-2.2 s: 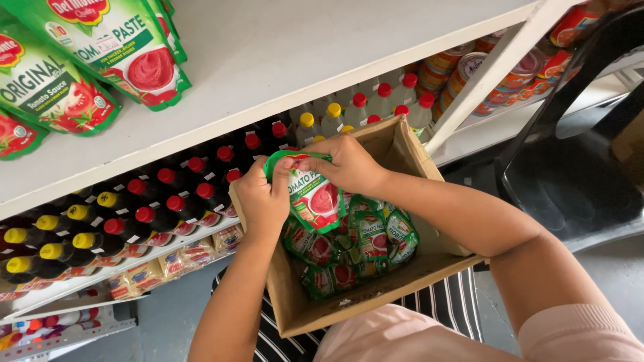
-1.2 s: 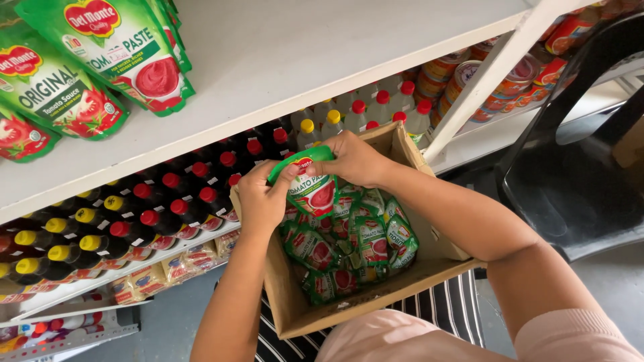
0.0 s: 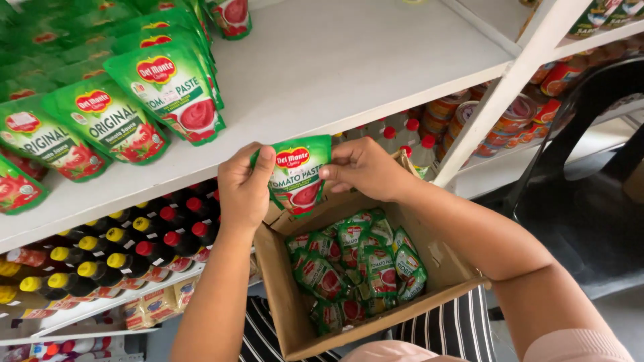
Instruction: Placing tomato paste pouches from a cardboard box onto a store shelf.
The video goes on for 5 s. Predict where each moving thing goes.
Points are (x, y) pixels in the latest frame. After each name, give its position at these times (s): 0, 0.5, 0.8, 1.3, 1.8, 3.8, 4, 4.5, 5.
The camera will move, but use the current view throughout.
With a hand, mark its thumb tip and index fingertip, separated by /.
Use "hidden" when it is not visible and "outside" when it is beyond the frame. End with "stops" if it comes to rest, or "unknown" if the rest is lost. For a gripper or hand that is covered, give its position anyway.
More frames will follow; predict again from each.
green Del Monte tomato paste pouch: (298, 175) (301, 50) outside outside outside hidden hidden hidden hidden
left hand: (270, 148)/(270, 170) (205, 66)/(241, 74) (258, 81)/(262, 110) (271, 95)/(266, 124) (273, 95)/(267, 127) (313, 229)/(305, 230) (314, 229)/(306, 230) (306, 233)/(299, 235) (311, 213)/(307, 214)
right hand: (322, 174)/(314, 173) (342, 31)/(340, 51) outside outside outside (312, 234)/(310, 235) (326, 231)/(318, 232) (310, 243)/(303, 243) (330, 251)/(332, 246)

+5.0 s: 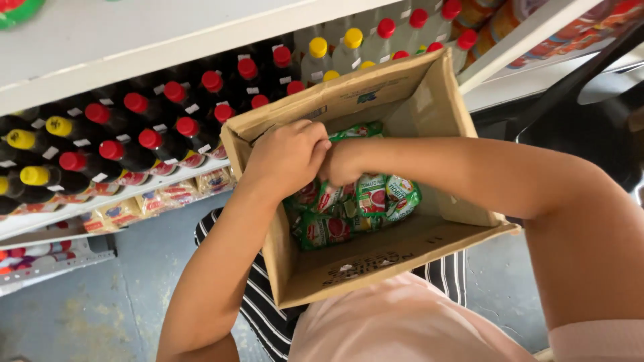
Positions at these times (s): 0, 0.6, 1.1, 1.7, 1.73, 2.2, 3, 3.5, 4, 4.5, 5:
green Del Monte tomato paste pouch: (330, 191) (336, 136) (360, 117) (357, 137) (357, 138) (366, 146) (358, 129) (348, 134) (354, 123) (360, 121) (351, 68)
left hand: (325, 145)/(318, 145) (300, 102)/(309, 99) (337, 83)/(327, 104) (346, 98)/(331, 98) (347, 99)/(332, 98) (355, 105)/(345, 97) (324, 98)/(323, 124) (347, 111)/(330, 115) (320, 100)/(318, 120) (323, 99)/(322, 117) (294, 6)/(293, 49)
right hand: (332, 188)/(333, 182) (348, 106)/(340, 116) (363, 92)/(347, 88) (348, 106)/(337, 100) (347, 107)/(337, 100) (349, 112)/(343, 105) (371, 91)/(354, 111) (360, 100)/(345, 117) (373, 89)/(362, 111) (377, 99)/(361, 105) (370, 74)/(352, 70)

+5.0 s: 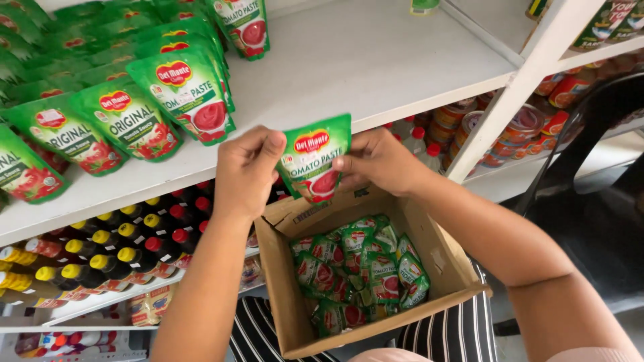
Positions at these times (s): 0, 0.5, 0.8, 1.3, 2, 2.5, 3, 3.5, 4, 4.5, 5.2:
green Del Monte tomato paste pouch: (314, 161) (285, 5) outside (234, 11) (235, 19) (264, 62) stops
left hand: (279, 135)/(284, 154) (261, 76)/(256, 89) (278, 95)/(269, 104) (279, 105)/(271, 118) (280, 105)/(272, 118) (278, 101)/(268, 114) (306, 138)/(296, 147) (329, 241)/(323, 241) (319, 243)/(322, 243) (314, 244)/(317, 245) (314, 239)/(318, 237)
right hand: (334, 162)/(326, 161) (319, 2)/(312, 15) outside/(277, 3) (257, 8)/(256, 15) (256, 14)/(258, 26) (277, 4)/(286, 2) (356, 205)/(342, 190) (364, 262)/(352, 250) (348, 242)/(340, 232) (343, 233)/(341, 224) (347, 235)/(347, 231)

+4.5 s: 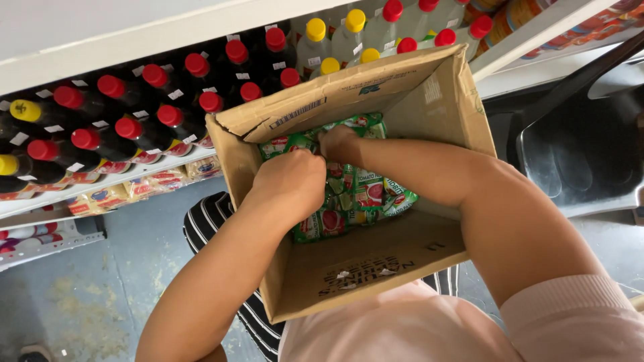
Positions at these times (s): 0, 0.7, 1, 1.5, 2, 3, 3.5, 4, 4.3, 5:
green Del Monte tomato paste pouch: hidden hidden (347, 167) (348, 140) (350, 118) (355, 161) (351, 159) (347, 164) (347, 169) (363, 76)
left hand: (303, 184)/(306, 184) (303, 177)/(307, 173) (318, 177)/(313, 144) (332, 125)/(324, 114) (315, 117)/(315, 116) (338, 126)/(323, 126) (346, 131)/(334, 127) (340, 128)/(335, 116) (341, 128)/(334, 117) (346, 132)/(341, 122)
right hand: (329, 150)/(328, 138) (338, 159)/(337, 153) (350, 150)/(351, 150) (346, 94)/(329, 56) (378, 72)/(361, 40) (351, 125)/(343, 120) (354, 128)/(339, 121) (349, 135)/(333, 125) (347, 141)/(333, 132) (387, 62)/(367, 61)

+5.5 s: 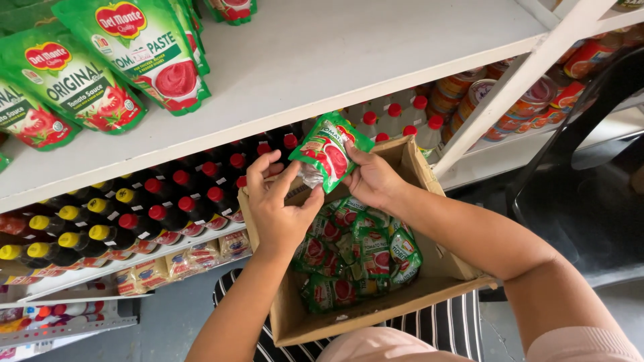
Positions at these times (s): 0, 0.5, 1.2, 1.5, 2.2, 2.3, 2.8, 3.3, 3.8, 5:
green Del Monte tomato paste pouch: (330, 151) (331, 151) (320, 201) (322, 206) (318, 200) (321, 203) (325, 196) (314, 193) (304, 141) outside
left hand: (316, 187)/(298, 165) (315, 189)/(294, 167) (309, 177)/(307, 179) (313, 180)/(301, 186) (308, 179)/(301, 182) (317, 182)/(309, 177) (304, 180)/(302, 191) (290, 173)/(291, 184) (252, 106)/(264, 125) (255, 64)/(237, 77)
right hand: (350, 141)/(337, 141) (352, 136)/(338, 136) (321, 189)/(315, 178) (319, 191)/(315, 184) (336, 166)/(327, 180) (335, 170)/(323, 182) (339, 169)/(328, 180) (332, 201)/(320, 181) (323, 153)/(319, 142) outside

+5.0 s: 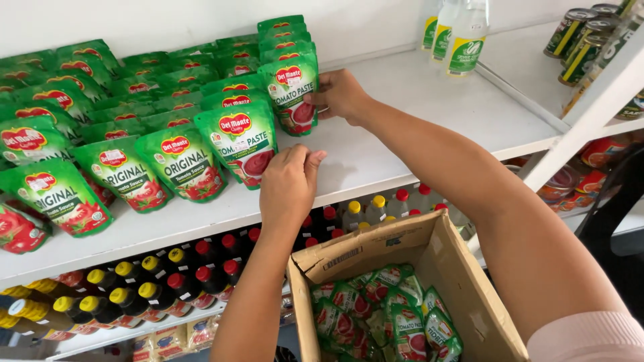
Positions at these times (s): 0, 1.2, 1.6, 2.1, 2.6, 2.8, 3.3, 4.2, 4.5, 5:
green Del Monte tomato paste pouch: hidden hidden hidden hidden hidden hidden hidden (372, 244) (355, 229) (361, 246)
left hand: (322, 151)/(305, 160) (325, 153)/(308, 163) (390, 277)/(381, 275) (354, 295)/(360, 289) (363, 290)/(364, 287) (363, 289)/(365, 286) (357, 274)/(360, 265) (350, 230)/(346, 230) (330, 224)/(332, 227) (350, 227)/(345, 227)
right hand: (305, 97)/(302, 92) (346, 103)/(352, 101) (401, 302)/(395, 297) (388, 310)/(380, 306) (394, 299)/(385, 294) (388, 298)/(386, 293) (362, 297)/(354, 291) (376, 209)/(365, 202) (377, 209)/(359, 203) (359, 225)/(357, 223)

